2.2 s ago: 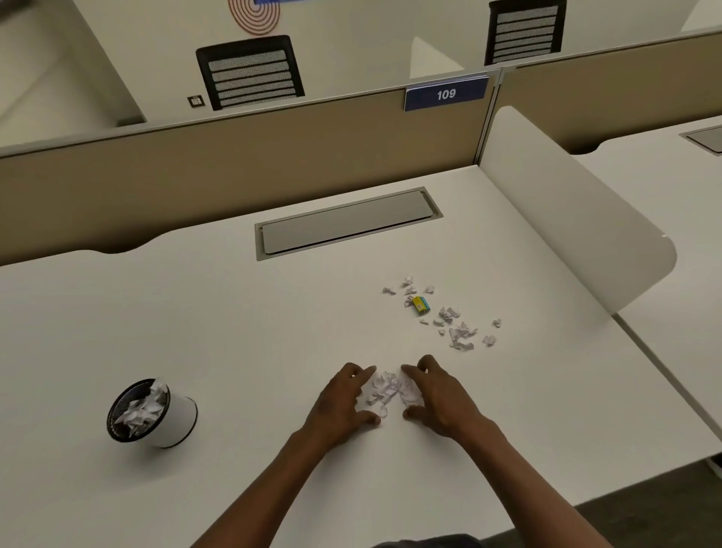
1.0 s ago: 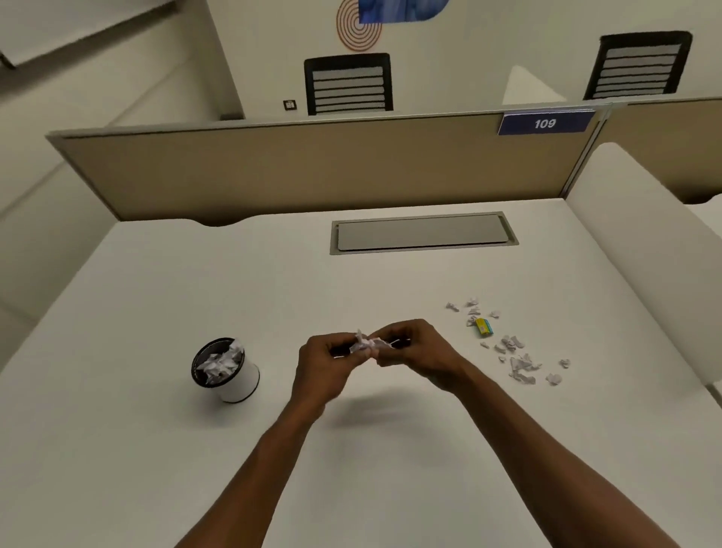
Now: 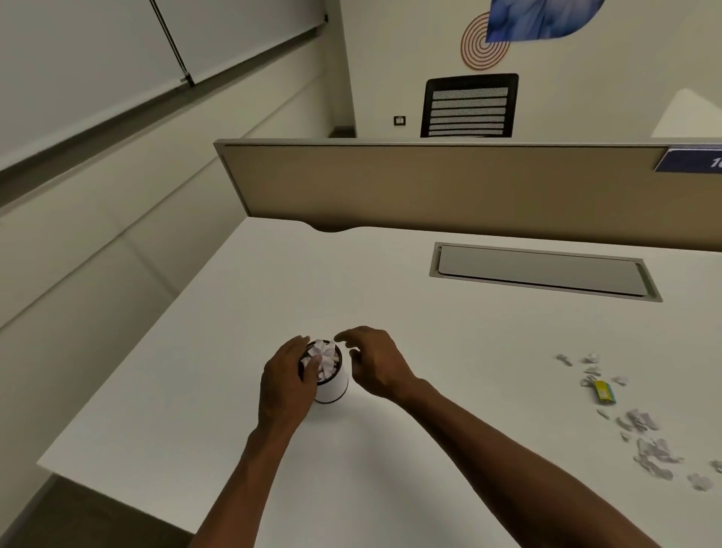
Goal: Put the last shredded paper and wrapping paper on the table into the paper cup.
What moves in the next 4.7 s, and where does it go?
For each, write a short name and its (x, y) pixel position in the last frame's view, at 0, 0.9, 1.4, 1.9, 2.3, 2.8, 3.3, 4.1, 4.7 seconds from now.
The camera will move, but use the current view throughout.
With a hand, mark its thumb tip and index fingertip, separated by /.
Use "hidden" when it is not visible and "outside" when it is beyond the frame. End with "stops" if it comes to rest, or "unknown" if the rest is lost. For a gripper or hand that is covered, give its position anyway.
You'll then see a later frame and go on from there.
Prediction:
bunch of shredded white paper: (646, 441) (646, 441) (646, 441) (646, 441) (646, 441) (646, 441) (646, 441) (593, 448) (596, 440)
yellow, green and blue wrapper: (604, 391) (604, 391) (604, 391) (604, 391) (604, 391) (604, 391) (604, 391) (589, 414) (575, 422)
single white paper scrap: (341, 345) (341, 345) (333, 349) (325, 354) (319, 357) hidden hidden hidden hidden
left hand: (315, 358)/(307, 341) (383, 362)/(382, 349) (378, 360)/(387, 361) (366, 351)/(369, 346) (314, 368)/(313, 362) (436, 400)/(438, 379) (562, 414)/(570, 391) (569, 428)/(592, 413) (589, 396)/(592, 377)
right hand: (358, 354)/(340, 339) (496, 449)/(490, 437) (513, 467)/(506, 454) (472, 431)/(482, 387) (463, 422)/(475, 375) (584, 453)/(615, 430) (591, 464)/(589, 431) (631, 435)/(629, 403) (635, 418)/(621, 383)

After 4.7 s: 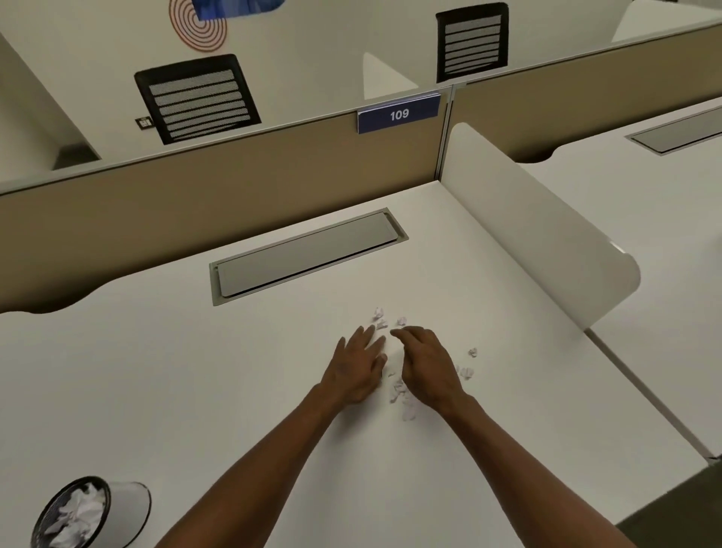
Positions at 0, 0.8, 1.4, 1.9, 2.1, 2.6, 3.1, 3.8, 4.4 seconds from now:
bunch of shredded white paper: (398, 388) (385, 377) (396, 395) (394, 396) (392, 397) (362, 406) (222, 428) (41, 526) (43, 529)
yellow, green and blue wrapper: (379, 384) (369, 403) (370, 407) (376, 396) (377, 397) (351, 403) (221, 422) (42, 522) hidden
left hand: (381, 354)/(381, 333) (353, 357)/(357, 344) (363, 395)/(360, 372) (379, 409)/(382, 372) (382, 410)/(384, 387) (355, 417)/(348, 393) (225, 446)/(213, 415) (39, 546)/(35, 510) outside/(73, 507)
right hand: (413, 355)/(396, 331) (407, 380)/(387, 365) (414, 390)/(403, 359) (388, 423)/(395, 373) (384, 405)/(385, 391) (358, 418)/(355, 401) (227, 435)/(223, 418) (55, 519)/(43, 501) (132, 522)/(61, 509)

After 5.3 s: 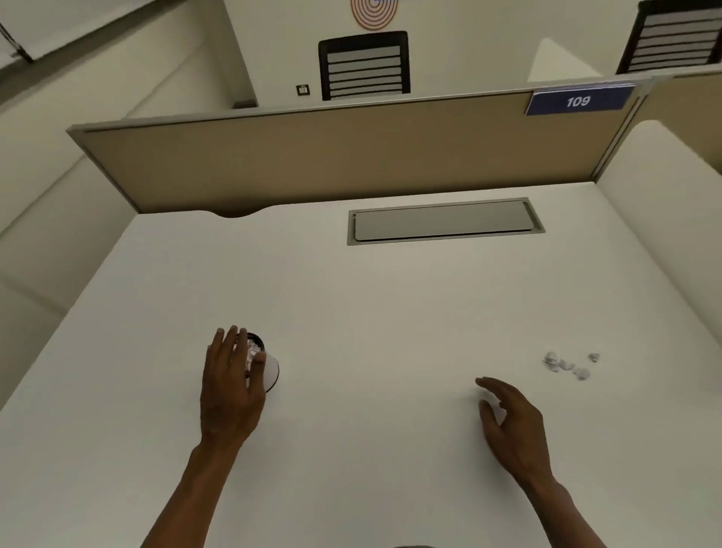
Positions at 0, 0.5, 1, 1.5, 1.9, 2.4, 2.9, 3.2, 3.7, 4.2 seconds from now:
small clump of white paper scraps: (567, 365) (588, 372) (597, 359) (531, 382) (528, 384) (528, 388) (479, 357) (331, 337) (249, 343) (237, 351)
left hand: (257, 354)/(243, 332) (460, 391)/(459, 359) (540, 401)/(545, 370) (526, 376)/(521, 348) (530, 389)/(530, 373) (533, 389)/(533, 388) (484, 355)/(483, 352) (338, 332)/(335, 330) (247, 344)/(245, 338) (238, 366)/(236, 345)
right hand: (485, 406)/(478, 382) (541, 388)/(551, 361) (609, 388)/(604, 362) (602, 394)/(590, 376) (558, 404)/(576, 374) (541, 391)/(529, 388) (481, 358)/(477, 354) (336, 337)/(333, 337) (251, 339)/(250, 339) (253, 357)/(240, 345)

